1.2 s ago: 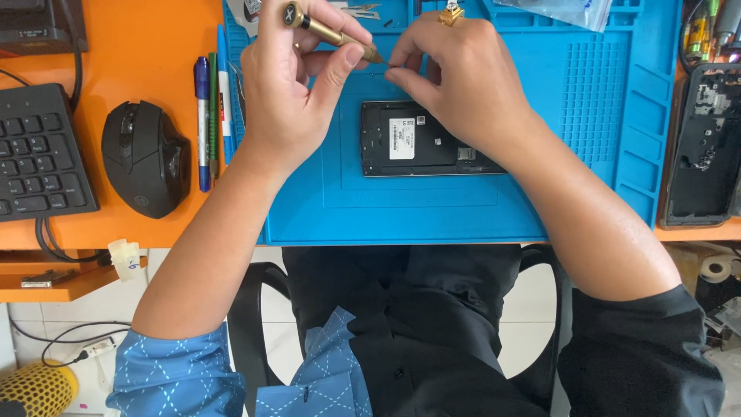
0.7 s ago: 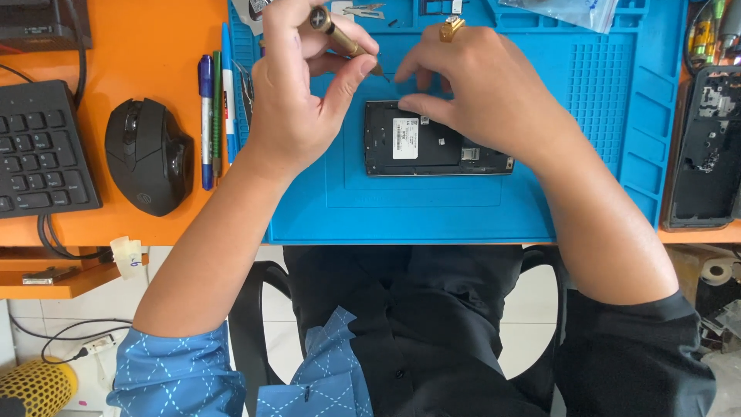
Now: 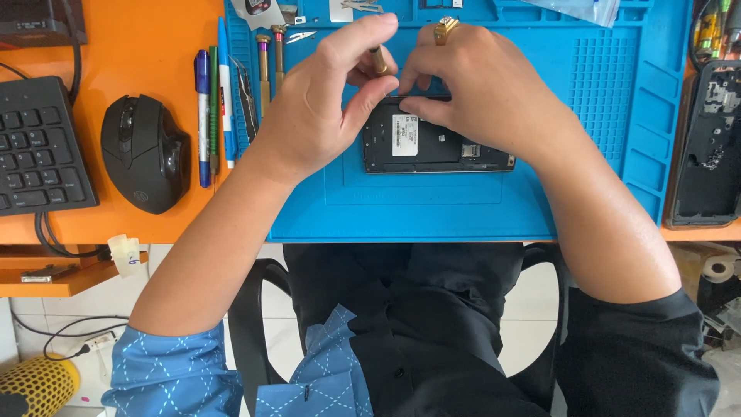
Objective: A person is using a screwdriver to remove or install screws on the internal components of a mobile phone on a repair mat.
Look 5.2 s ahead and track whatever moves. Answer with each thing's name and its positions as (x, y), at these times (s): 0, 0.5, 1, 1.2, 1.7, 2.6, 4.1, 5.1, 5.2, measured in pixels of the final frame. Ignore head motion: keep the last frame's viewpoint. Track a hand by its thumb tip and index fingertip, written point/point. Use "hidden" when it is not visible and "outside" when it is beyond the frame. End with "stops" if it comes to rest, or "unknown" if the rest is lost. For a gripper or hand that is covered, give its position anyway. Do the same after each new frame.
gold precision screwdriver: (377, 60) (387, 71) (386, 75) (384, 75) (387, 80) (339, 42) (324, 36) (298, 5) (295, 20)
black smartphone with back cover off: (438, 136) (438, 135) (439, 134) (438, 133) (438, 134) (437, 136) (443, 138) (425, 126) (425, 131)
left hand: (395, 83)/(385, 28) (406, 80)/(400, 47) (401, 82)/(399, 61) (404, 88)/(397, 58) (407, 96)/(402, 59) (346, 49)/(340, 18) (330, 31)/(326, 3) (306, 11)/outside outside
right hand: (406, 105)/(410, 92) (410, 99)/(416, 94) (410, 101)/(416, 96) (407, 98)/(415, 97) (408, 103)/(420, 93) (405, 97)/(410, 93) (406, 122)/(404, 111) (436, 114)/(420, 96) (433, 115)/(406, 89)

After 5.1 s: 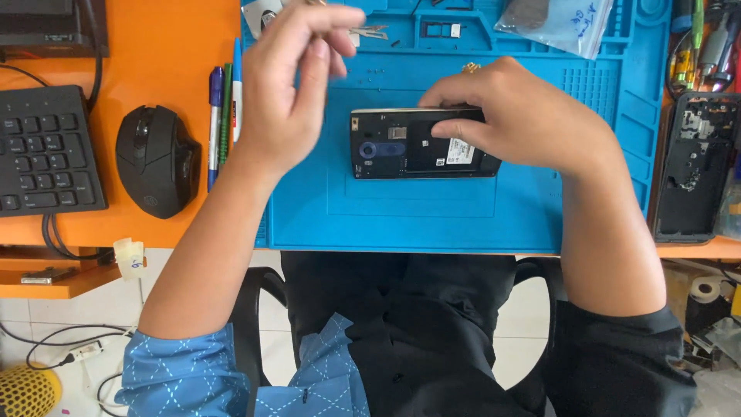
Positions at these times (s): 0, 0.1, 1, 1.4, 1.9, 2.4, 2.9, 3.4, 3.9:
gold precision screwdriver: (315, 32) (311, 46) (334, 59) (338, 63) (348, 70) (372, 91) (396, 103) (410, 103) (419, 98)
left hand: (322, 38)/(357, 26) (302, 25)/(324, 22) (342, 46)/(313, 18) (351, 52)/(320, 25) (361, 69)/(340, 47) (387, 96)/(361, 64) (411, 114)/(402, 92) (403, 99)/(421, 92) (420, 92)/(434, 85)
right hand: (435, 133)/(421, 116) (432, 134)/(408, 109) (397, 126)/(390, 77) (384, 114)/(393, 103) (386, 108)/(399, 99) (417, 126)/(414, 112) (416, 125)/(420, 114) (415, 124)/(429, 113) (417, 126)/(434, 115)

